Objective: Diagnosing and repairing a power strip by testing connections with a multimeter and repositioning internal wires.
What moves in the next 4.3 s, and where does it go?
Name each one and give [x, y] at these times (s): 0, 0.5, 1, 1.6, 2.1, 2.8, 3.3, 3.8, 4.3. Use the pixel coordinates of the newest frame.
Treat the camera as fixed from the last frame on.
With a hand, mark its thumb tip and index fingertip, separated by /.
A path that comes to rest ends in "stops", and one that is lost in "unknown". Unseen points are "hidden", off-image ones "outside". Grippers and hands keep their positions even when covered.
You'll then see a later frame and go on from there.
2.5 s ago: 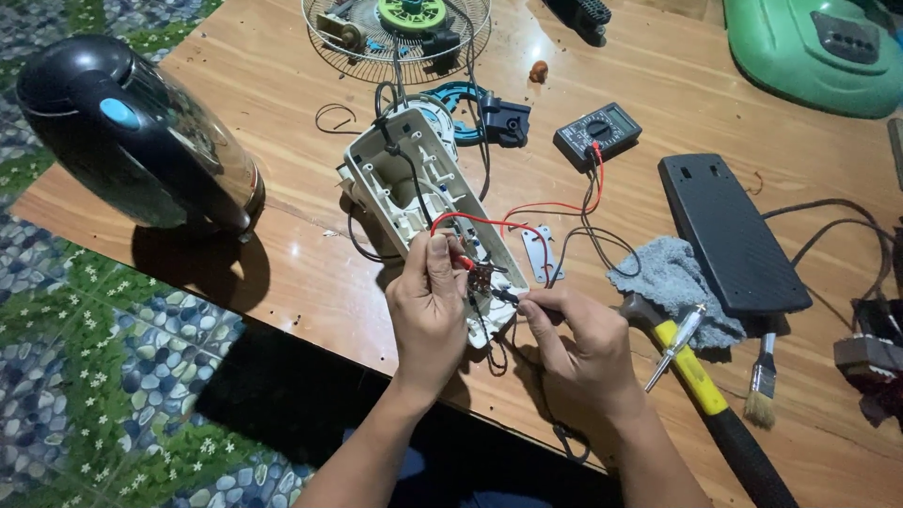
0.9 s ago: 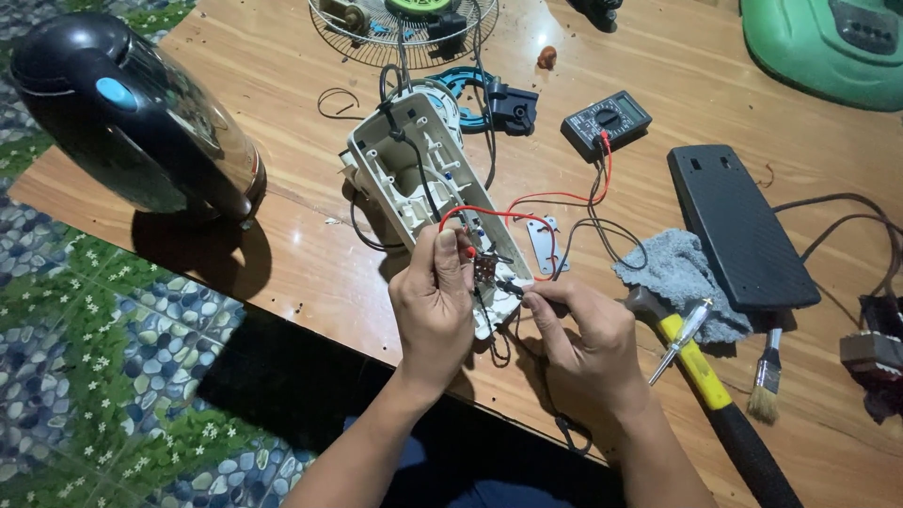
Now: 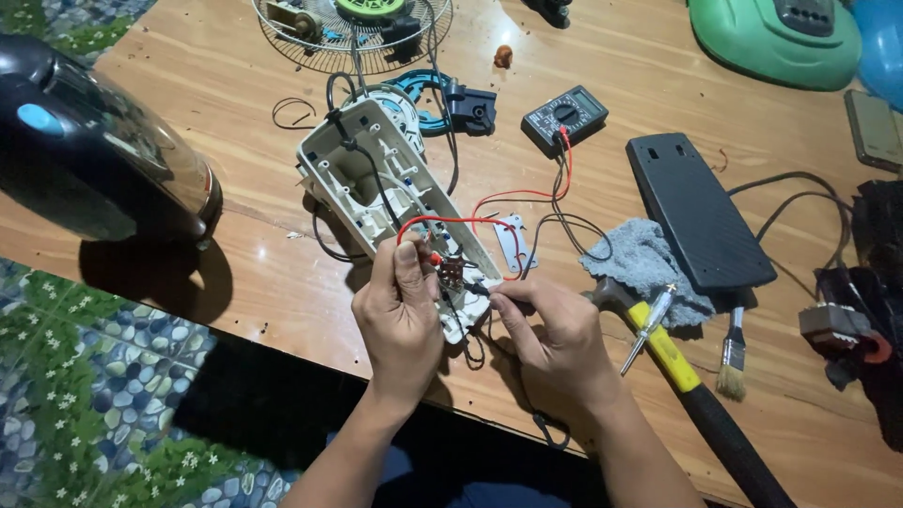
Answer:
red multimeter probe: [429, 255] [432, 256] [425, 253] [419, 254] [416, 254] [417, 256] [408, 249] [403, 220] [403, 220]
left hand: [416, 250]/[434, 244] [422, 249]/[441, 256] [411, 247]/[431, 242] [406, 244]/[424, 245] [407, 244]/[425, 251] [407, 247]/[427, 246] [386, 238]/[417, 242] [386, 204]/[420, 215] [372, 214]/[413, 218]
right hand: [497, 305]/[498, 294] [498, 302]/[495, 295] [499, 305]/[497, 295] [493, 316]/[491, 303] [492, 310]/[490, 300] [491, 311]/[487, 302] [487, 303]/[481, 303] [504, 295]/[500, 300] [504, 296]/[503, 303]

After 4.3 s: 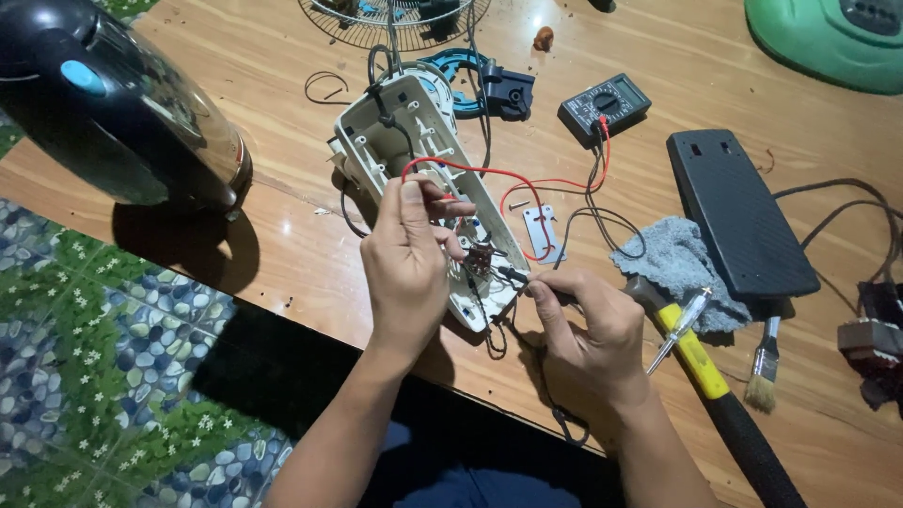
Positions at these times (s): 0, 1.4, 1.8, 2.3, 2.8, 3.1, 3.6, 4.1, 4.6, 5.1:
black multimeter probe: [523, 279] [516, 280] [513, 287] [510, 287] [509, 283] [505, 285] [517, 281] stops
left hand: [409, 185]/[448, 192] [425, 184]/[445, 173] [425, 184]/[447, 179] [425, 183]/[447, 177] [426, 182]/[447, 177] [426, 181]/[446, 174] [426, 182]/[446, 177] [409, 175]/[448, 189] stops
right hand: [535, 279]/[533, 286] [528, 289]/[527, 281] [524, 296]/[523, 286] [520, 300]/[516, 291] [521, 294]/[518, 287] [517, 298]/[514, 288] [528, 290]/[530, 284] [525, 280]/[522, 285] stops

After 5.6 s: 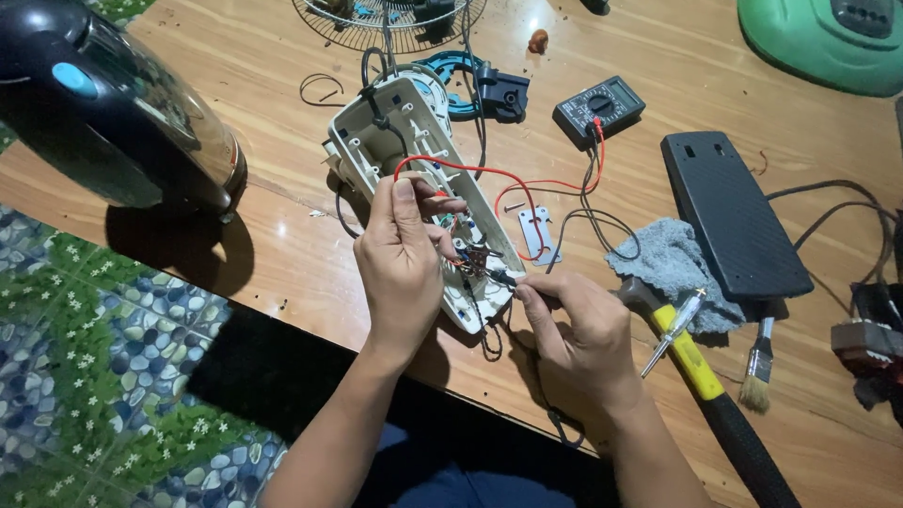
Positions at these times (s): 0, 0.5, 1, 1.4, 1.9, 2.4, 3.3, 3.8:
red multimeter probe: [432, 192] [434, 191] [434, 191] [434, 190] [435, 208] [437, 226] [430, 239] [428, 238]
left hand: [397, 182]/[438, 192] [405, 184]/[440, 190] [404, 183]/[441, 191] [409, 180]/[444, 191] [418, 209]/[441, 197] [430, 224]/[449, 214] [399, 228]/[436, 242] [396, 226]/[434, 240]
right hand: [521, 284]/[521, 287] [519, 284]/[518, 291] [516, 284]/[515, 291] [519, 284]/[516, 289] [521, 292]/[522, 281] [512, 302]/[510, 289] [506, 292]/[503, 294] [507, 292]/[501, 295]

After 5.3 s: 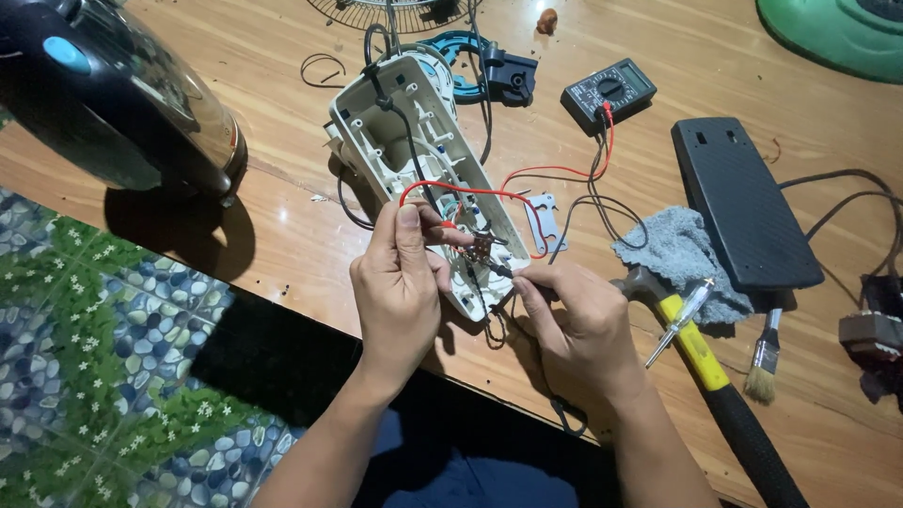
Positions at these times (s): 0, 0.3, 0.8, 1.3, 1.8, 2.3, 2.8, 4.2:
left hand: [404, 206]/[442, 219] [407, 200]/[443, 218] [400, 203]/[437, 215] [408, 196]/[445, 217] [414, 202]/[451, 224] [415, 204]/[454, 223] [413, 204]/[451, 221] [423, 200]/[459, 220]

